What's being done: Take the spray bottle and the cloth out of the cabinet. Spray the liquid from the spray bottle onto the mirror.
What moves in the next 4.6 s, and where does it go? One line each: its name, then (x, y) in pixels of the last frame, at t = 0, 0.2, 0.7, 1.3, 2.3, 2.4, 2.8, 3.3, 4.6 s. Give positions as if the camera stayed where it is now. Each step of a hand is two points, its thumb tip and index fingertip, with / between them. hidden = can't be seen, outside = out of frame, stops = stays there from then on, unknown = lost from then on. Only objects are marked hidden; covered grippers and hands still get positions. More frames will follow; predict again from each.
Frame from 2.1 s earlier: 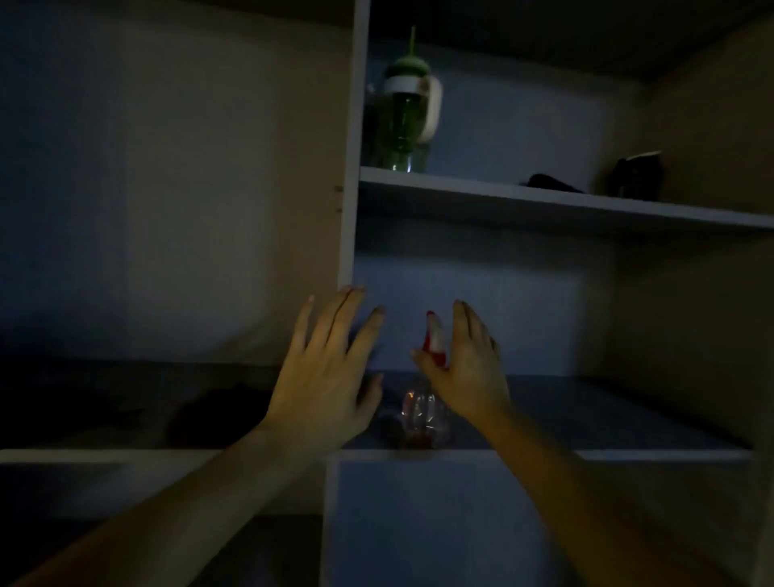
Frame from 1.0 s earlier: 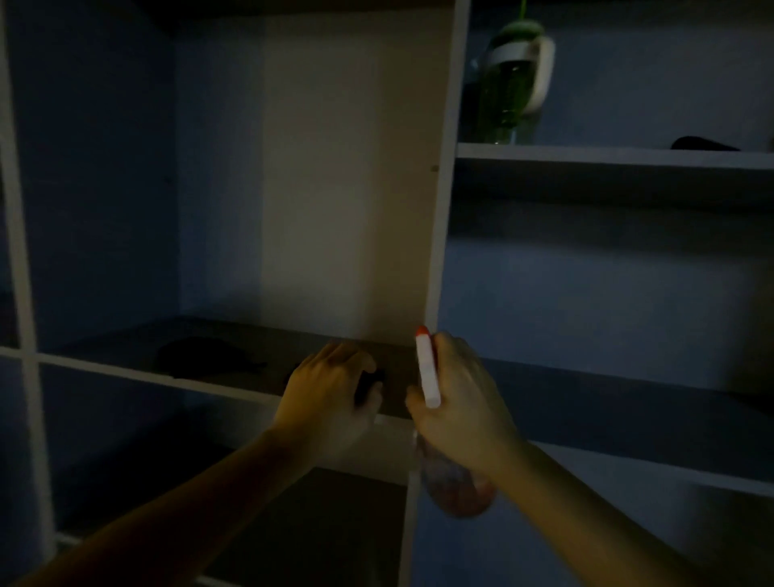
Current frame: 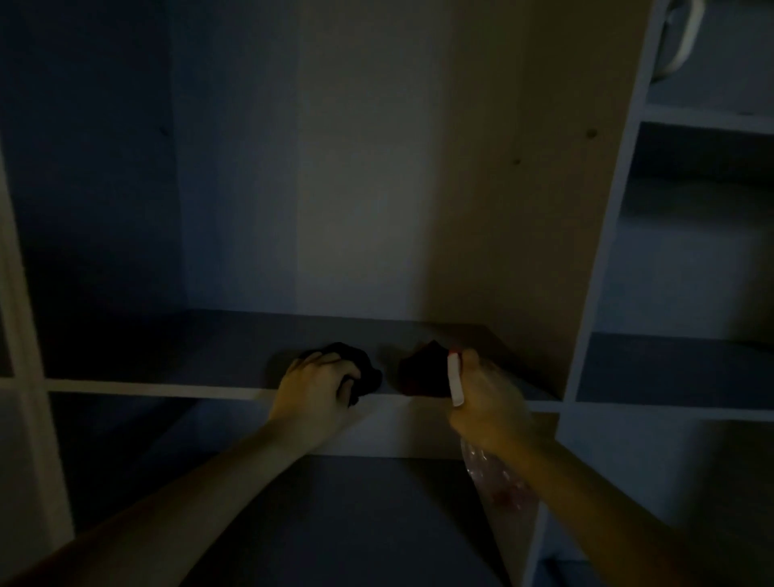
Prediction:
clear spray bottle with red and white nozzle: (478, 436) (475, 435) (591, 463) hidden hidden hidden hidden hidden hidden
dark cloth bundle: (347, 369) (383, 380) (490, 469) outside hidden hidden hidden hidden hidden
left hand: (347, 379)/(357, 378) (364, 378)/(378, 371) (545, 439)/(524, 406) outside unknown
right hand: (450, 395)/(454, 354) (453, 401)/(454, 365) (558, 423)/(556, 393) outside unknown

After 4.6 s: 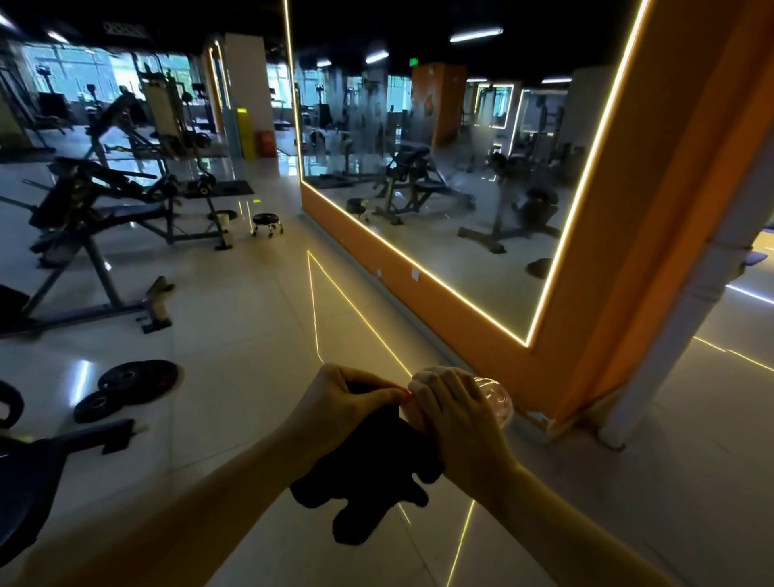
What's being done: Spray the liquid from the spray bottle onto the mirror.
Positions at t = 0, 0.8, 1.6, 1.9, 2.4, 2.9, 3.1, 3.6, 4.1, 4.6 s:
clear spray bottle with red and white nozzle: (466, 402) (487, 283) (511, 246) (528, 247) (529, 269) (524, 297) (520, 304) (513, 296) (526, 249) (538, 203)
dark cloth bundle: (369, 470) (446, 277) (463, 222) (481, 225) (485, 241) (490, 292) (491, 298) (491, 298) (491, 298) hidden
left hand: (398, 391)/(404, 392) (449, 274)/(454, 276) (482, 241)/(486, 239) (496, 248)/(499, 240) (498, 259)/(496, 260) (492, 304)/(496, 301) (496, 313)/(500, 307) (512, 299)/(517, 297) (525, 256)/(528, 250) (537, 206)/(541, 204)
right hand: (401, 425)/(409, 387) (450, 288)/(455, 280) (489, 252)/(493, 248) (506, 263)/(505, 247) (507, 277)/(507, 266) (520, 294)/(523, 287) (517, 298)/(519, 294) (511, 282)/(514, 283) (526, 228)/(526, 235) (537, 179)/(541, 179)

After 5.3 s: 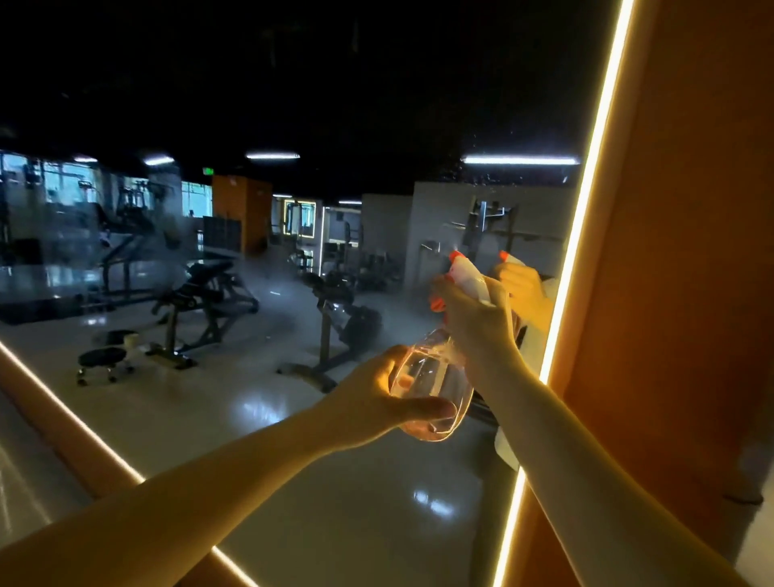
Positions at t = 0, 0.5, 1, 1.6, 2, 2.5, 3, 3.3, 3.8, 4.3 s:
clear spray bottle with red and white nozzle: (440, 357) (370, 289) (289, 249) (238, 276) (230, 318) (200, 387) (194, 444) (164, 448) (137, 401) (151, 310)
left hand: (452, 408)/(437, 356) (374, 321)/(374, 302) (300, 208)/(296, 215) (219, 199)/(222, 207) (219, 247)/(228, 253) (202, 324)/(209, 323) (217, 378)/(218, 382) (180, 381)/(181, 374) (144, 344)/(148, 345) (152, 262)/(154, 266)
right hand: (436, 278)/(439, 283) (357, 236)/(355, 255) (266, 301)/(298, 253) (215, 334)/(264, 257) (204, 377)/(250, 303) (169, 451)/(219, 371) (158, 502)/(203, 426) (132, 502)/(173, 428) (115, 445)/(148, 385) (136, 342)/(155, 299)

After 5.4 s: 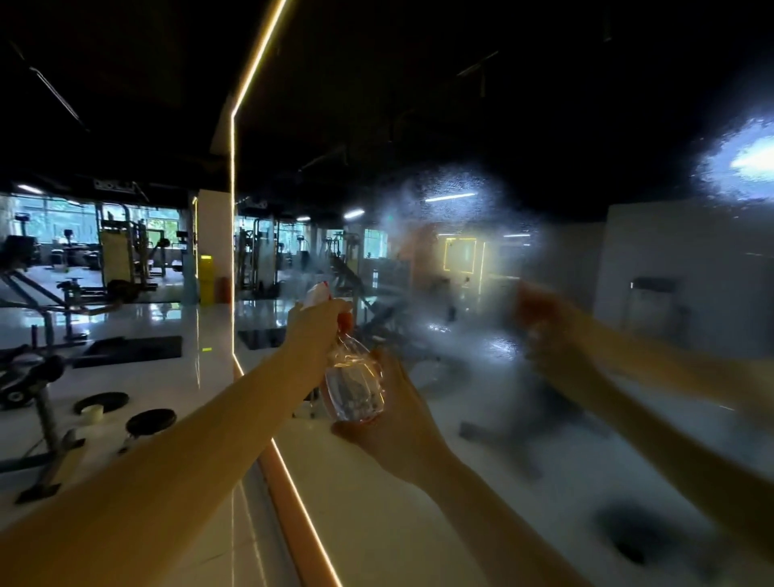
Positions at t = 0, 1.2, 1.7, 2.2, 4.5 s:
clear spray bottle with red and white nozzle: (347, 363) (357, 504) (296, 444) (278, 377) (283, 390)
right hand: (324, 427)/(361, 350) (348, 567)/(372, 475) (279, 493)/(313, 423) (254, 418)/(286, 367) (268, 408)/(292, 380)

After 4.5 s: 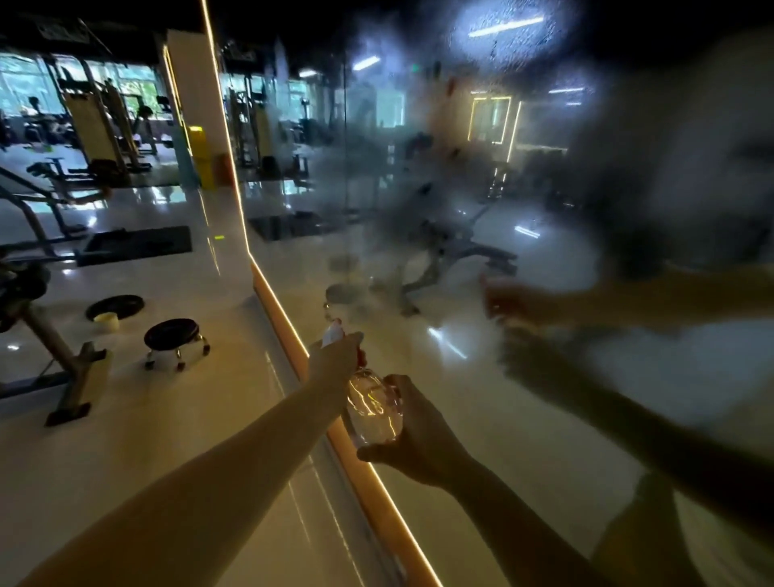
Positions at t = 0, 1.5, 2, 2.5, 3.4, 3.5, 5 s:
clear spray bottle with red and white nozzle: (366, 393) (330, 384) (274, 335) (256, 319) (266, 255) (264, 243) (260, 161)
left hand: (360, 338)/(354, 336) (328, 324)/(328, 321) unknown
right hand: (351, 449)/(381, 375) (315, 440)/(341, 360) (256, 376)/(291, 315) (230, 350)/(261, 301) (247, 277)/(273, 243) (247, 267)/(271, 233) (257, 194)/(260, 148)

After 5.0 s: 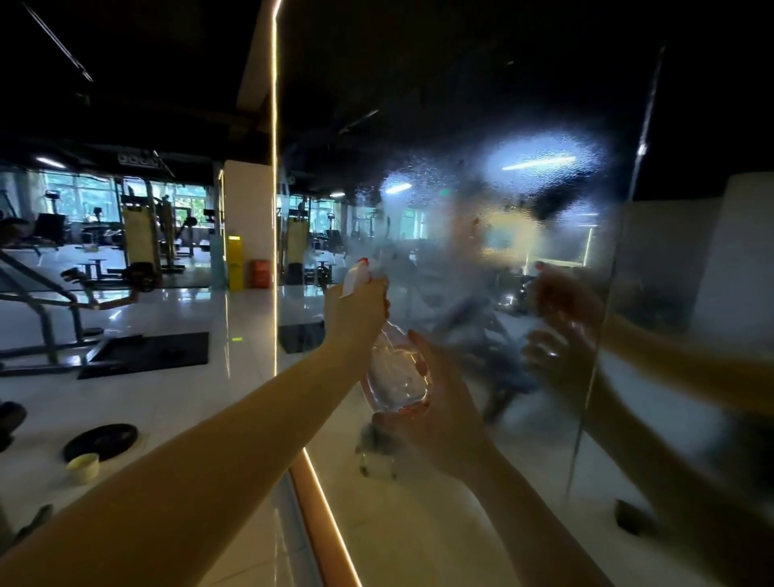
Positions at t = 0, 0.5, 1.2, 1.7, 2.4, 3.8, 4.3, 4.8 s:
clear spray bottle with red and white nozzle: (389, 351) (349, 334) (323, 361) (313, 409) (297, 420) (280, 278) (281, 260) (279, 277)
left hand: (378, 275)/(387, 279) (342, 281)/(347, 281) (320, 319)/(322, 321) (316, 371)/(315, 368) (302, 389)/(300, 383) (282, 250)/(285, 250) (283, 230)/(283, 230) (278, 255)/(278, 256)
right hand: (376, 414)/(406, 337) (328, 378)/(353, 324) (307, 396)/(329, 347) (290, 441)/(320, 393) (276, 445)/(304, 406) (269, 302)/(285, 272) (274, 280)/(285, 251) (267, 298)/(281, 278)

